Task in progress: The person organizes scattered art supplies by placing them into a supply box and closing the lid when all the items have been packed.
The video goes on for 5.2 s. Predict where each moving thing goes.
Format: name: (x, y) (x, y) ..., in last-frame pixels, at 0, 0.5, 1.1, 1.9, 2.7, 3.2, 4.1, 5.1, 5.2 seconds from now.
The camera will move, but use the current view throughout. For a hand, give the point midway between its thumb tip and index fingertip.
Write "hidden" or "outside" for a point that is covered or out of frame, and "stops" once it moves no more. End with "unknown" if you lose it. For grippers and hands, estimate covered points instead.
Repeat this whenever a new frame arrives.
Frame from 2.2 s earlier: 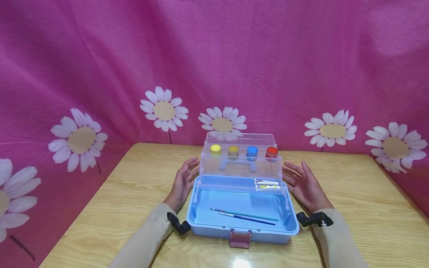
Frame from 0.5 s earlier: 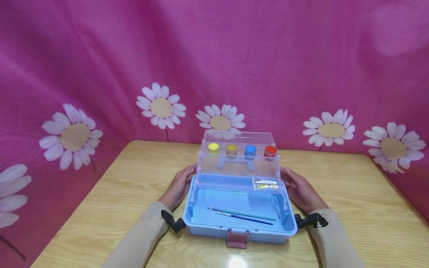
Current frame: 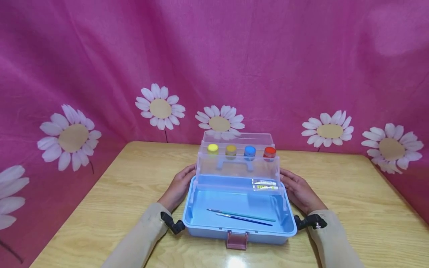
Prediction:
left hand: (201, 164) (202, 165) (201, 166) (201, 164) (202, 161) (203, 159) (202, 155) (196, 143) (195, 142)
right hand: (277, 168) (277, 169) (277, 168) (278, 167) (282, 166) (284, 164) (294, 147) (295, 144) (295, 143)

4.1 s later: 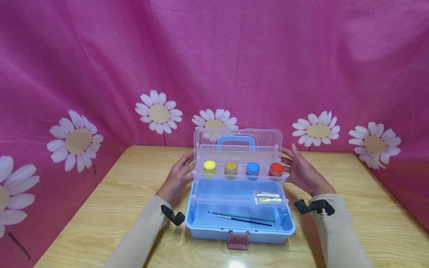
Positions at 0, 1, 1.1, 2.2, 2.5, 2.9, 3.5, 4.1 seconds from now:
left hand: (198, 155) (193, 143) (191, 143) (193, 144) stops

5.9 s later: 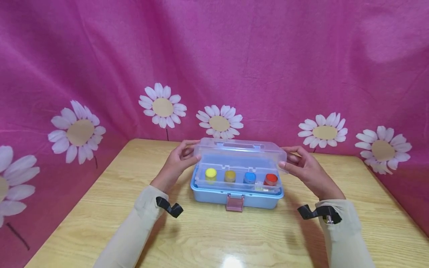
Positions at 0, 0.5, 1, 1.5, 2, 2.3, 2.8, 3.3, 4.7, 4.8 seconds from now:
left hand: (203, 148) (203, 151) (202, 154) (203, 157) (202, 158) (202, 158) (202, 160) (202, 160) (204, 165) (204, 165)
right hand: (281, 156) (280, 158) (280, 160) (281, 161) (280, 161) (280, 162) (279, 163) (280, 163) (279, 167) (279, 167)

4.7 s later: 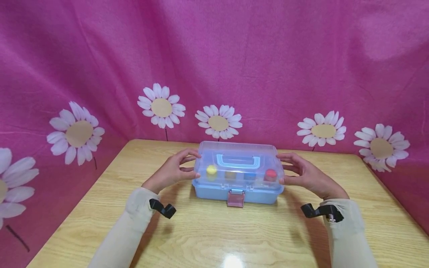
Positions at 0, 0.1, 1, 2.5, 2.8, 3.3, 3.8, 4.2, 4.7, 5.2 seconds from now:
left hand: (203, 164) (203, 165) (203, 166) (218, 169) (230, 178) (236, 185) (234, 186) (232, 180) stops
right hand: (278, 166) (278, 166) (278, 165) (271, 167) (257, 172) (245, 183) (245, 185) (246, 183) (245, 179) (244, 182)

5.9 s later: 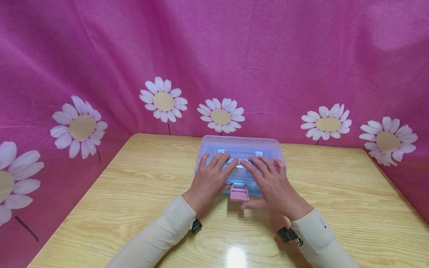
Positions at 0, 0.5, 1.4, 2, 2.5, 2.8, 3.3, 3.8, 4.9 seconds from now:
right hand: (244, 181) (243, 178) (243, 172) stops

